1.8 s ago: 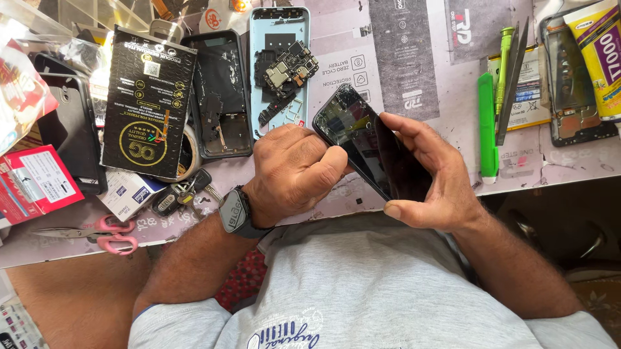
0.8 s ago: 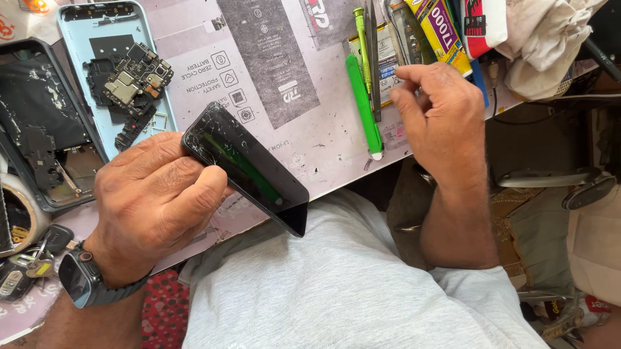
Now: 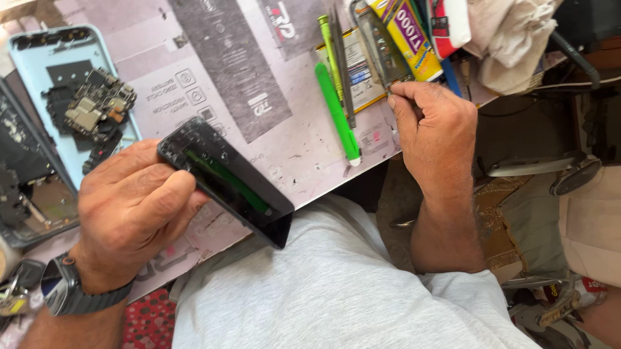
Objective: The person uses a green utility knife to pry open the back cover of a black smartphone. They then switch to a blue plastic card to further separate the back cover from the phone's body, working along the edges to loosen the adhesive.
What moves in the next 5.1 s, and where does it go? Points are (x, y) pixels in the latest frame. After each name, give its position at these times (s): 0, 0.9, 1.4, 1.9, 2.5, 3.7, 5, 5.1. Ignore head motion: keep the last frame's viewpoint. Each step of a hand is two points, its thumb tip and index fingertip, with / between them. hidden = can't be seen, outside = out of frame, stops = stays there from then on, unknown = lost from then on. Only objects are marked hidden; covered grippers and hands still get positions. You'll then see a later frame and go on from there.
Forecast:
black smartphone with cracked screen: (228, 181) (233, 169) (228, 172) (225, 175) (224, 175) (228, 172) (223, 177) (223, 179)
yellow and purple T7000 glue tube: (410, 37) (410, 37) (410, 37) (410, 37) (402, 14) (376, 30) stops
dark stripped phone frame: (382, 47) (419, 33) (419, 33) (387, 23) (377, 55) stops
blue toothbrush: (446, 66) (446, 66) (446, 66) (446, 66) (446, 66) (446, 66) (445, 27) (440, 29)
left hand: (217, 185)/(190, 182) (216, 174)/(196, 165) (210, 180)/(191, 166) (209, 184)/(188, 169) (207, 183)/(187, 168) (211, 178)/(192, 167) (208, 184)/(184, 170) (209, 184)/(185, 170)
right hand: (390, 95)/(397, 84) (376, 122)/(384, 99) (375, 93)/(380, 72) (376, 75)/(386, 50) (411, 74)/(428, 63) (429, 94)/(443, 74) (430, 86)/(436, 57) (424, 90)/(429, 63)

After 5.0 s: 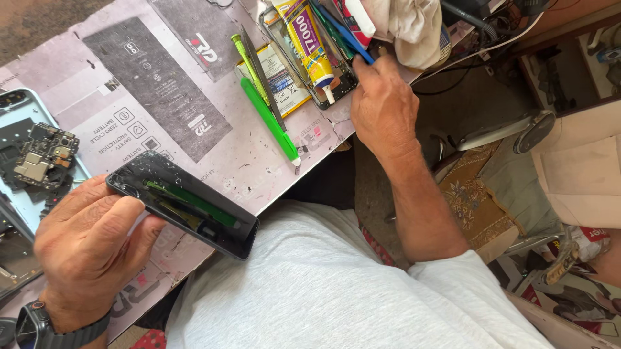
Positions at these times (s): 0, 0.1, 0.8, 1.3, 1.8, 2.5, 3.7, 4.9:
black smartphone with cracked screen: (183, 204) (184, 206) (180, 213) (180, 214) (186, 220) (176, 234) (155, 214) (135, 224)
blue and black pry card with metal blade: hidden hidden hidden hidden (372, 64) (213, 144) (122, 119) (114, 105)
left hand: (172, 214)/(144, 204) (173, 213)/(145, 203) (168, 220)/(140, 209) (170, 222)/(140, 210) (173, 227)/(147, 217) (169, 239)/(137, 232) (143, 214)/(122, 200) (123, 224)/(128, 206)
right hand: (361, 84)/(357, 60) (357, 89)/(354, 66) (348, 79)/(356, 57) (347, 82)/(354, 59) (370, 65)/(369, 58) (239, 169)/(210, 144) (130, 155)/(113, 133) (113, 158)/(84, 117)

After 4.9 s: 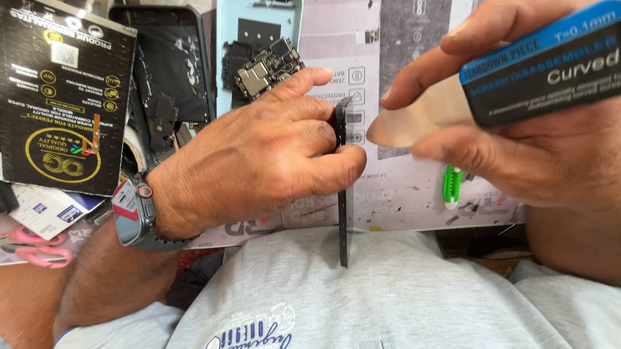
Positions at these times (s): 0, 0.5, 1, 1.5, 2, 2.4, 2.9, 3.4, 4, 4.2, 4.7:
black smartphone with cracked screen: (343, 182) (352, 185) (350, 189) (353, 178) (355, 173) (354, 174) (357, 174) (357, 175) (351, 178) stops
blue and black pry card with metal blade: (514, 85) (510, 79) (504, 102) (513, 146) (482, 178) (469, 168) (451, 173) (455, 178) (455, 186) (456, 163) (464, 159)
left hand: (326, 165)/(351, 158) (332, 174)/(357, 166) (343, 188)/(352, 177) (345, 183)/(359, 175) (351, 181)/(364, 171) (349, 181)/(361, 174) (355, 179)/(367, 173) (357, 177)/(369, 170) (354, 180)/(363, 172) (354, 179)/(360, 171) (356, 189)/(363, 177)
right hand: (424, 132)/(438, 41) (416, 129)/(430, 66) (425, 185)/(424, 115) (450, 171)/(472, 104) (442, 186)/(434, 131) (439, 185)/(414, 125) (427, 193)/(406, 139) (410, 182)/(391, 140) (416, 214)/(393, 144) (411, 171)/(408, 121) (395, 155)/(415, 128)

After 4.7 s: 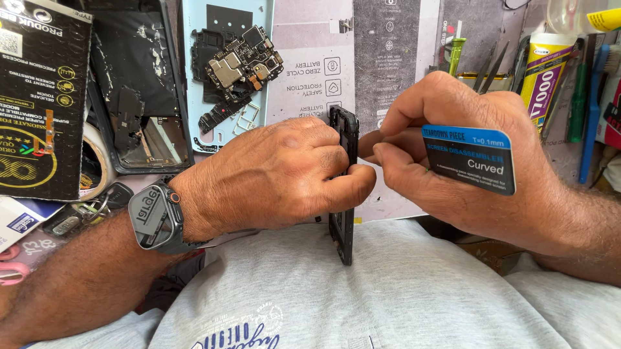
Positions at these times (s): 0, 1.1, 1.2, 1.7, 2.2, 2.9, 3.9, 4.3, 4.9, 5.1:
black smartphone with cracked screen: (343, 184) (331, 182) (332, 181) (340, 182) (340, 185) (324, 179) (346, 134) (346, 138) (353, 139) (352, 141)
blue and black pry card with metal blade: (449, 157) (439, 181) (445, 184) (451, 134) (424, 79) (470, 157) (388, 152) (389, 151) (396, 146) (395, 146)
left hand: (350, 191)/(356, 178) (335, 188)/(337, 183) (338, 189)/(340, 182) (350, 193)/(350, 181) (343, 185)/(353, 182) (315, 185)/(327, 169) (323, 146)/(310, 130) (317, 149)/(308, 128) (319, 146)/(311, 126) (319, 141)/(310, 123)
right hand: (385, 156)/(403, 130) (372, 149)/(398, 136) (376, 156)/(404, 142) (377, 137)/(397, 121) (370, 124)/(384, 97) (417, 167)/(395, 157) (350, 206)/(353, 114) (346, 206)/(351, 110) (352, 203)/(358, 113) (353, 204)/(360, 114)

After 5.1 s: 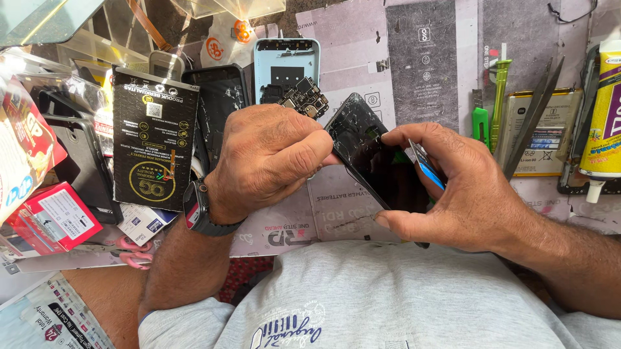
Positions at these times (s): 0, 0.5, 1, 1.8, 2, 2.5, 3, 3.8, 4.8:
black smartphone with cracked screen: (376, 160) (378, 165) (381, 172) (377, 174) (376, 174) (375, 175) (374, 175) (368, 172) (373, 157)
blue and black pry card with metal blade: (425, 166) (426, 164) (427, 162) (421, 165) (420, 165) (419, 167) (416, 170) (413, 173) (419, 172)
left hand: (343, 159)/(331, 144) (347, 160)/(335, 140) (346, 160)/(337, 139) (345, 161)/(337, 147) (343, 165)/(336, 147) (342, 169)/(335, 150) (343, 167)/(337, 152) (341, 172)/(332, 155) (317, 149)/(317, 120)
right hand: (388, 219)/(391, 140) (389, 216)/(388, 145) (393, 216)/(387, 152) (388, 216)/(382, 154) (390, 216)/(382, 155) (386, 217)/(382, 154) (387, 220)/(380, 160) (377, 222)/(370, 157) (375, 212)/(385, 137)

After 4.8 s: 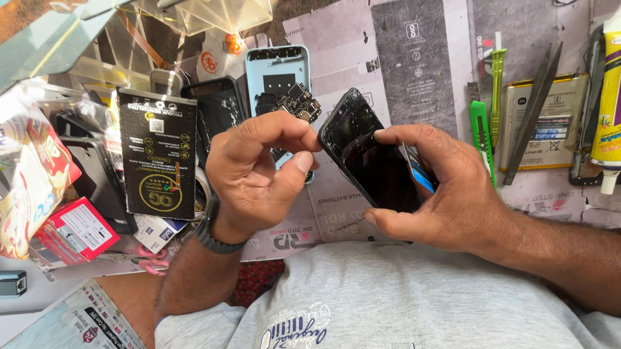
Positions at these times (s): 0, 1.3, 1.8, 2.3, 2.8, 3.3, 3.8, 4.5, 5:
black smartphone with cracked screen: (370, 157) (369, 158) (370, 158) (368, 159) (363, 165) (365, 156) (366, 151) (377, 146) (374, 144)
blue and black pry card with metal blade: (418, 172) (417, 174) (417, 173) (416, 175) (408, 176) (411, 168) (409, 163) (420, 161) (415, 165)
left hand: (307, 156)/(303, 128) (323, 170)/(328, 160) (327, 170)/(337, 168) (326, 175)/(336, 168) (324, 177)/(332, 169) (328, 173)/(337, 160) (335, 171)/(342, 160) (325, 143)/(303, 107) (330, 145)/(320, 110)
right hand: (374, 214)/(381, 136) (373, 219)/(379, 142) (373, 220)/(379, 143) (373, 222)/(377, 145) (369, 225)/(373, 149) (371, 211)/(380, 138) (371, 202)/(381, 131) (372, 203)/(393, 125) (365, 206)/(392, 122)

